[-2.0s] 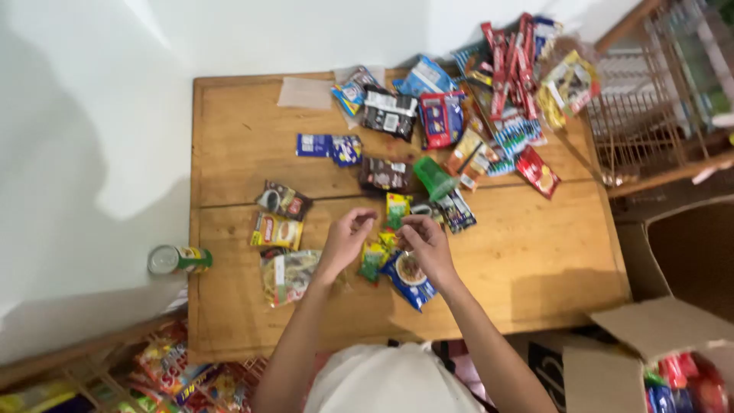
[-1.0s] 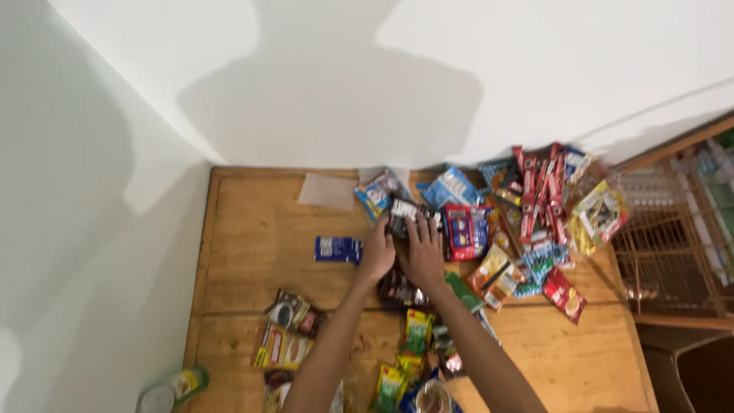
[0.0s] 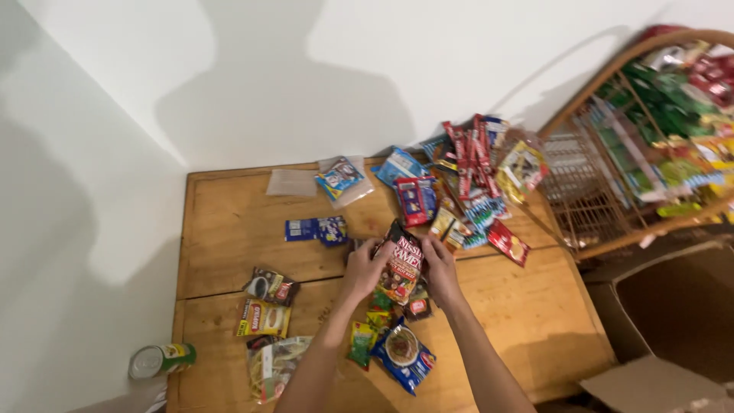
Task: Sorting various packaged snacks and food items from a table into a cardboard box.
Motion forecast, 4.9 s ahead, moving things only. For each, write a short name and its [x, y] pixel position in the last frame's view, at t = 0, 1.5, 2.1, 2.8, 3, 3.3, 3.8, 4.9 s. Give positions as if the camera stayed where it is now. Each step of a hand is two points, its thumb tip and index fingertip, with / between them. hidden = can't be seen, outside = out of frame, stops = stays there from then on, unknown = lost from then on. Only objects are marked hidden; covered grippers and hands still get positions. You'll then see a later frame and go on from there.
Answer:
black Nissin Ramen packet: [401, 265] outside outside outside outside outside outside outside
left hand: [391, 244]/[387, 245] outside outside outside outside outside outside outside
right hand: [427, 240]/[415, 235] outside outside outside outside outside outside outside

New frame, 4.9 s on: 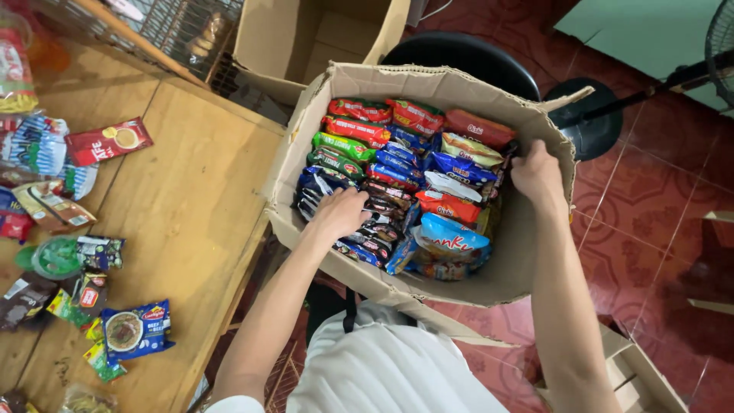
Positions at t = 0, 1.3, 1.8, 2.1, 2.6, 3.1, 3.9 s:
dark brown snack packet: [23, 298] [23, 298] [23, 298] [23, 298] [23, 298] [32, 323] [69, 324]
left hand: [367, 216]/[363, 202] [98, 373]/[100, 358] [31, 400]/[38, 383] [46, 382]/[54, 367] [40, 360]/[28, 354] [27, 354]/[5, 348] [6, 350]/[28, 335]
right hand: [516, 159]/[533, 146] [103, 370]/[99, 362] [53, 390]/[54, 382] [82, 320]/[82, 311] [23, 346]/outside [24, 334]/outside [44, 319]/[72, 314]

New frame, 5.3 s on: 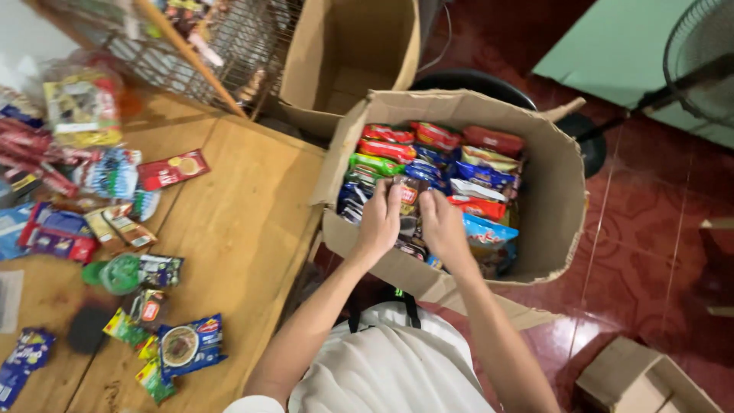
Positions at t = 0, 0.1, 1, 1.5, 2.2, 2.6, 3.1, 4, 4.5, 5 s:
dark brown snack packet: [408, 197] [425, 192] [482, 263] [482, 265] [453, 243] [448, 231] hidden hidden hidden hidden
left hand: [397, 187]/[397, 185] [419, 178]/[412, 177] [475, 275]/[466, 271] [479, 270]/[480, 270] [444, 243]/[455, 238] [439, 239]/[441, 213] [460, 224]/[464, 210] [202, 342]/[202, 329] [151, 376]/[156, 362] [135, 333]/[140, 321]
right hand: [425, 194]/[425, 202] [450, 181]/[449, 192] [527, 198]/[526, 198] [526, 197]/[525, 197] [522, 198]/[521, 198] [500, 207]/[502, 204] [477, 206]/[473, 202] [233, 306]/[235, 307] [204, 342]/[209, 343] [155, 262]/[166, 255]

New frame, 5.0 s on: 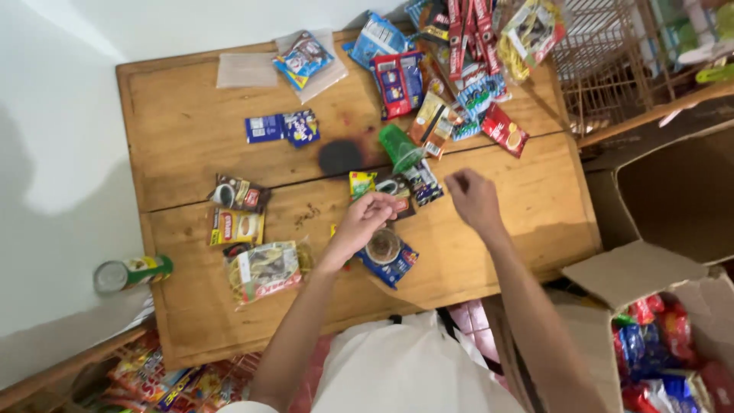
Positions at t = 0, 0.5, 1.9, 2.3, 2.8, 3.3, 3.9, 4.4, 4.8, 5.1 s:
blue striped ice pop pack: [468, 78] [458, 77] [435, 219] [508, 304] [644, 411] outside outside outside outside outside
left hand: [388, 209]/[394, 203] [436, 171]/[438, 165] [433, 229]/[432, 199] [495, 306]/[515, 281] outside/[667, 371] outside outside outside outside outside
right hand: [447, 178]/[452, 179] [453, 115]/[480, 115] [484, 275]/[490, 273] [530, 334]/[553, 309] outside outside outside outside outside outside

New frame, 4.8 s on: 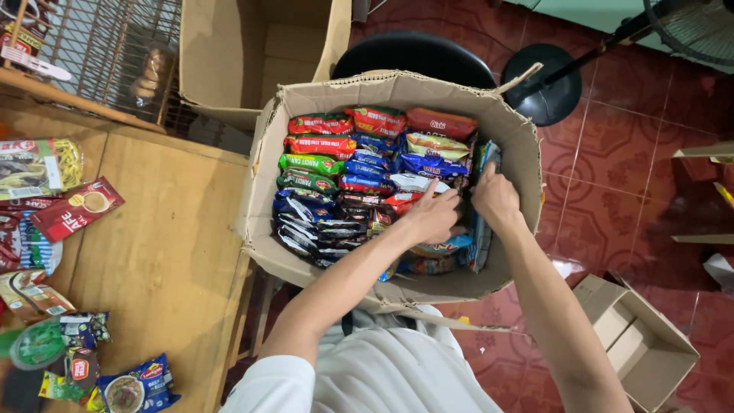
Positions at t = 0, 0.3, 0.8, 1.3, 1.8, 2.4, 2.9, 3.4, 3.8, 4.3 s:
blue striped ice pop pack: [484, 204] [484, 203] [477, 204] [466, 216] stops
red and blue snack packet: outside outside outside outside outside outside outside outside outside [139, 276]
left hand: [461, 234]/[447, 221] [454, 250]/[451, 236] [453, 251]/[458, 227] [339, 266]/[339, 244] [175, 353]/[171, 337] outside [2, 353]/outside outside/[10, 310] outside [69, 290]/[113, 280]
right hand: [474, 187]/[493, 169] [483, 183]/[492, 171] [482, 173]/[485, 167] [444, 174]/[447, 170] [249, 247]/[253, 240] [26, 375]/[34, 367] outside outside outside [108, 328]/[146, 296]

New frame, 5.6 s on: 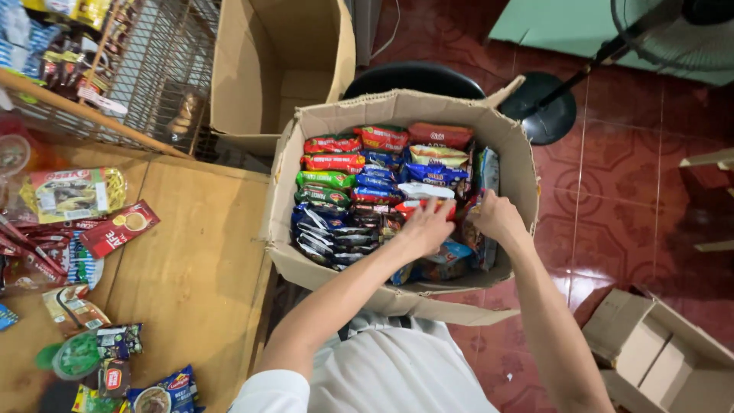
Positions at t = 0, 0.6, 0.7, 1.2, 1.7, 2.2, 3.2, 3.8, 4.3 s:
red and blue snack packet: [471, 220] [465, 204] [464, 195] hidden hidden hidden hidden hidden hidden
blue instant noodle packet: [164, 396] [164, 396] [164, 396] [164, 396] [164, 396] [164, 396] outside outside outside
left hand: [438, 244]/[445, 232] [440, 235]/[454, 221] [443, 229]/[458, 217] [447, 222]/[451, 207] [399, 230]/[394, 208] [222, 335]/[222, 321] outside outside outside
right hand: [470, 213]/[489, 201] [463, 204]/[477, 198] [463, 201]/[476, 195] [463, 199]/[475, 194] [391, 214]/[400, 209] [266, 288]/[274, 282] outside/[163, 408] outside outside

